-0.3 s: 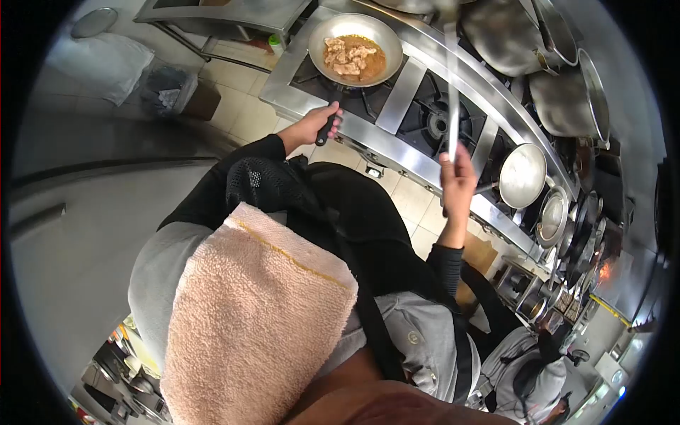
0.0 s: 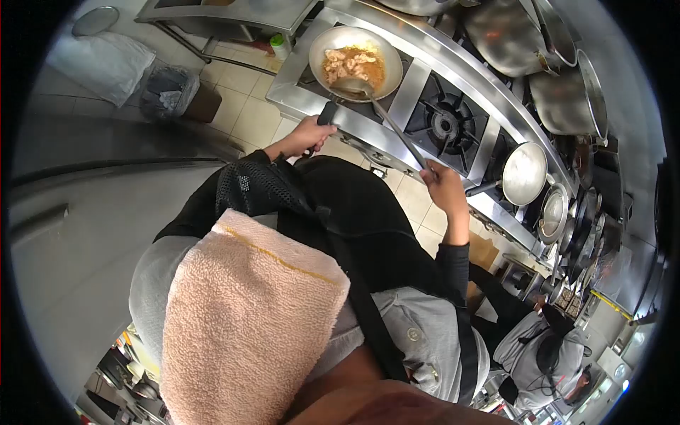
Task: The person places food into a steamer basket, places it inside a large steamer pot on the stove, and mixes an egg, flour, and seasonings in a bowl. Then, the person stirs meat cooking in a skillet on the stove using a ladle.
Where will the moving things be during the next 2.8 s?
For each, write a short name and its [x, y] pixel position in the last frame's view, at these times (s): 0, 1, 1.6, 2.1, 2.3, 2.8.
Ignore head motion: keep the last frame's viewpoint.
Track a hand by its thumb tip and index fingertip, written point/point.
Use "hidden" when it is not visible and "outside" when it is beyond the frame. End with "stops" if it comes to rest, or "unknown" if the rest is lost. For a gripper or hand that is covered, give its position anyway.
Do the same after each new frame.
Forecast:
metal skillet with black handle: [355, 65] [361, 53] [362, 49] [355, 59] [353, 57] [359, 67]
long metal ladle: [393, 127] [407, 118] [404, 111] [407, 84] [390, 94] [399, 122]
browned meat pieces: [350, 66] [358, 54] [359, 41] [349, 64] [344, 65] [358, 61]
left hand: [336, 129]/[327, 132] [340, 123]/[333, 122] [339, 129]/[332, 125] [333, 122]/[329, 125] [327, 115]/[328, 124] [328, 137]/[320, 139]
right hand: [422, 172]/[428, 162] [438, 162]/[442, 153] [431, 160]/[439, 147] [418, 125]/[423, 120] [402, 126]/[399, 129] [425, 165]/[430, 155]

